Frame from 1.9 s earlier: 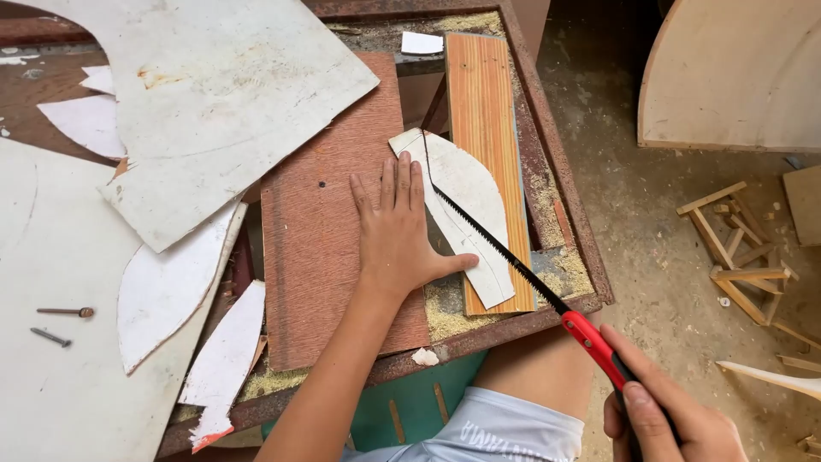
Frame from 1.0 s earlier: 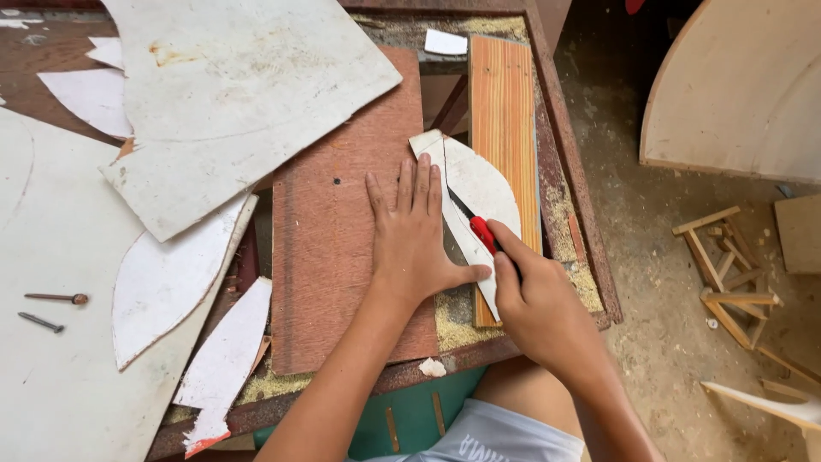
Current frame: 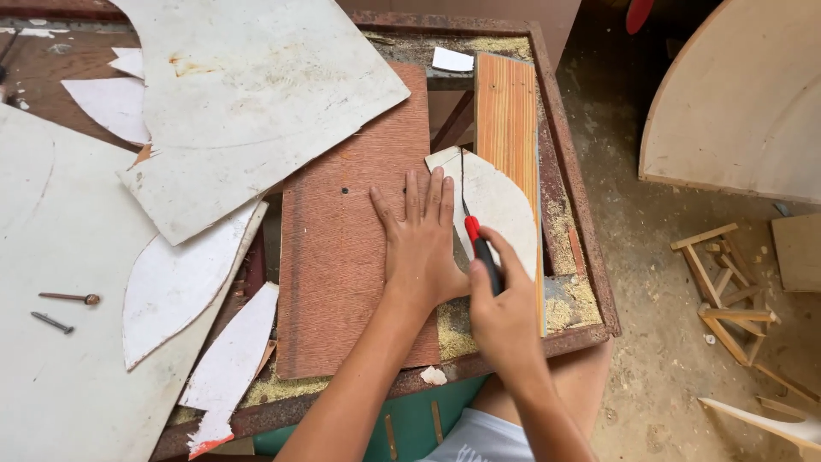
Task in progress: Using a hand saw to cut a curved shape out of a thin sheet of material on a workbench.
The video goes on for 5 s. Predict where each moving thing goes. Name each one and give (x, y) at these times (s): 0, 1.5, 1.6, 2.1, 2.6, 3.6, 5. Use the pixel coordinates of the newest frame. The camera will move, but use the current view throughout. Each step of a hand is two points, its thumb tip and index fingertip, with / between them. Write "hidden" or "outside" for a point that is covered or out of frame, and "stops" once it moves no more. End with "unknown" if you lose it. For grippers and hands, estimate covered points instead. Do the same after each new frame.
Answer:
hand saw with red and black handle: (471, 223) (474, 243) (480, 237) (510, 286) (492, 278) (502, 272) (595, 380)
white curved plywood piece with pencil line: (490, 216) (480, 233) (482, 229) (478, 242) (476, 240) (481, 238) (483, 251)
left hand: (478, 274)/(447, 181) (496, 265)/(435, 178) (496, 279)/(436, 181) (494, 274)/(436, 177) (502, 287)/(433, 179) (504, 286)/(442, 175) (495, 304)/(440, 181)
right hand: (476, 260)/(476, 227) (481, 298)/(471, 278) (507, 279)/(489, 263) (554, 359)/(533, 298) (530, 348)/(513, 294) (553, 353)/(551, 295) (617, 461)/(630, 407)

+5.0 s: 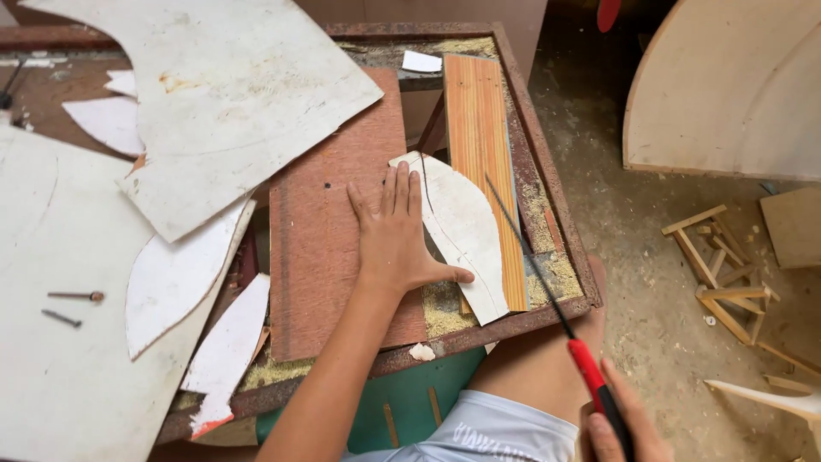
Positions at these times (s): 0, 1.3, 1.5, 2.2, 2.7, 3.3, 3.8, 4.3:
hand saw with red and black handle: (573, 341) (505, 356) (513, 361) (518, 371) (512, 355) (513, 337) (507, 297) (495, 270)
left hand: (476, 281)/(413, 169) (459, 277)/(414, 174) stops
right hand: (598, 415)/(607, 364) (530, 420)/(531, 382) (536, 422)/(537, 384) (547, 434)/(537, 394) (537, 422)/(532, 377) (542, 406)/(538, 354) (541, 356)/(527, 305) (533, 322)/(518, 272)

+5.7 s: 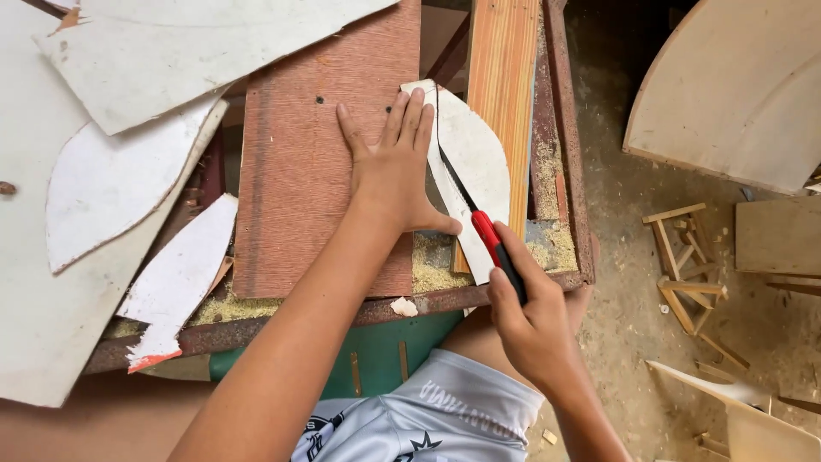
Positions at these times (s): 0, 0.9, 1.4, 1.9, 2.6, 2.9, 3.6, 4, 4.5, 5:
hand saw with red and black handle: (478, 216) (478, 201) (483, 215) (480, 212) (476, 225) (449, 231) (455, 239) (444, 237) (466, 286) (507, 263)
white curved plywood piece with pencil line: (468, 173) (469, 170) (476, 172) (469, 171) (472, 177) (473, 176) (471, 184) (458, 179) (499, 203) (487, 203)
left hand: (463, 234)/(427, 103) (467, 234)/(428, 104) (470, 233)/(430, 100) (472, 233)/(429, 100) (472, 238)/(426, 108) (472, 235)/(428, 106) (428, 143)/(429, 124) (424, 142)/(407, 83) (454, 115)/(449, 151) (459, 117)/(452, 143)
right hand: (495, 274)/(497, 225) (499, 252)/(494, 206) (504, 284)/(509, 231) (499, 278)/(503, 240) (490, 291)/(510, 250) (449, 301)/(456, 264) (459, 296)/(462, 324) (437, 300)/(437, 321) (458, 357)/(445, 364) (538, 337)/(508, 356)

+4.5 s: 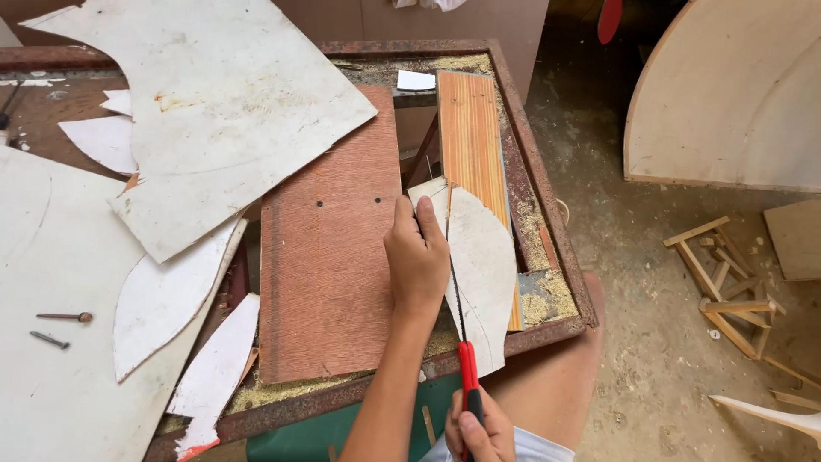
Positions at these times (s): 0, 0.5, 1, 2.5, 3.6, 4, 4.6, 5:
hand saw with red and black handle: (464, 343) (491, 318) (499, 297) (527, 350) (521, 372) (512, 372) (510, 356) (510, 362)
white curved plywood piece with pencil line: (475, 267) (466, 268) (464, 254) (441, 237) (444, 234) (444, 235) (446, 234) (443, 241)
left hand: (423, 202)/(425, 230) (428, 202)/(428, 221) (427, 183)/(424, 203) (456, 288)/(393, 196) (460, 286)/(403, 193) (461, 287)/(403, 192) (460, 287)/(404, 191) (428, 267)/(409, 195)
right hand: (463, 413)/(456, 421) (528, 386)/(507, 407) (525, 371)/(490, 374) (550, 404)/(547, 357) (547, 424)/(542, 382) (538, 427)/(532, 379) (538, 412)/(531, 364) (537, 417)/(532, 371)

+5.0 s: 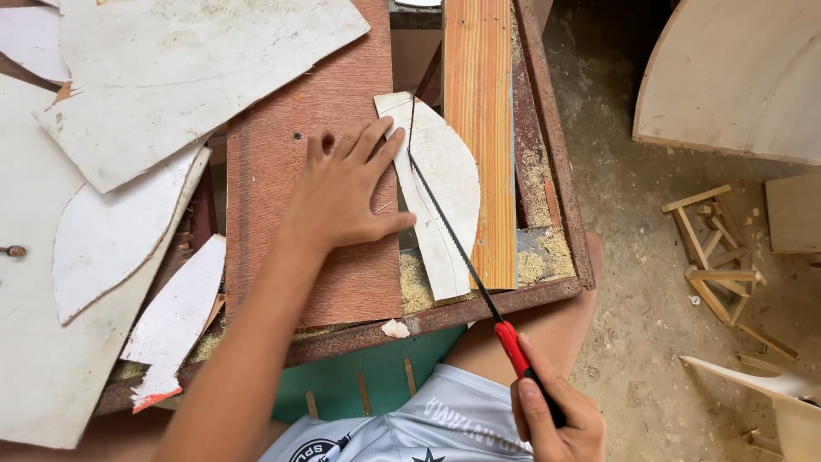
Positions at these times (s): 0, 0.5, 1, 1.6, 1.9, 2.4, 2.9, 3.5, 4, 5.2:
hand saw with red and black handle: (502, 325) (526, 325) (514, 333) (507, 326) (499, 320) (492, 301) (475, 271) (476, 255) (489, 296) (455, 234)
left hand: (419, 218)/(401, 133) (436, 235)/(395, 114) (441, 224)/(392, 117) (442, 225)/(392, 118) (442, 224)/(395, 116) (442, 225)/(394, 113) stops
right hand: (526, 383)/(525, 336) (554, 381)/(551, 334) (542, 390)/(534, 343) (535, 382)/(526, 333) (525, 378)/(518, 327) (516, 357)/(508, 306) (497, 322)/(488, 271) (502, 304)/(487, 262) (514, 352)/(508, 300) (473, 276)/(462, 232)

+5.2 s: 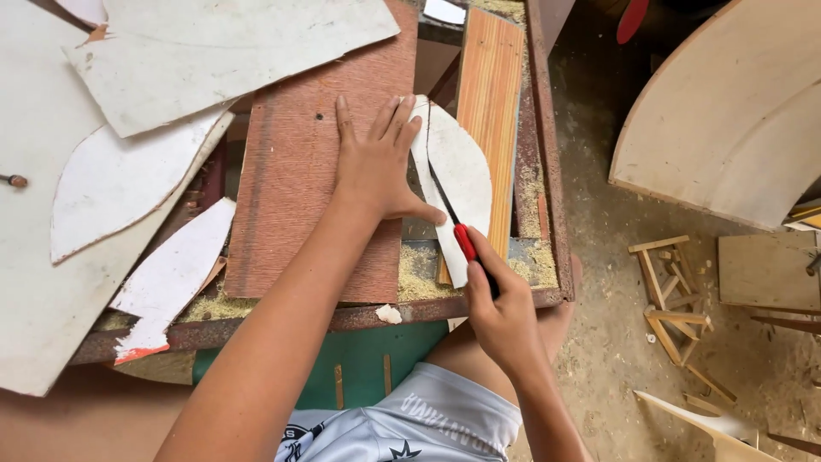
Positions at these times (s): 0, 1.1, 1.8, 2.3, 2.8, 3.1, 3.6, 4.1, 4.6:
hand saw with red and black handle: (459, 227) (466, 212) (492, 281) (445, 180) (514, 285) (513, 291) (453, 191) (500, 290) (451, 188)
right hand: (472, 267)/(465, 227) (494, 252)/(479, 216) (515, 336)/(507, 289) (461, 211)/(455, 180) (545, 347)/(528, 290) (544, 347)/(529, 298) (478, 223)/(463, 190) (531, 354)/(521, 297) (474, 223)/(463, 189)

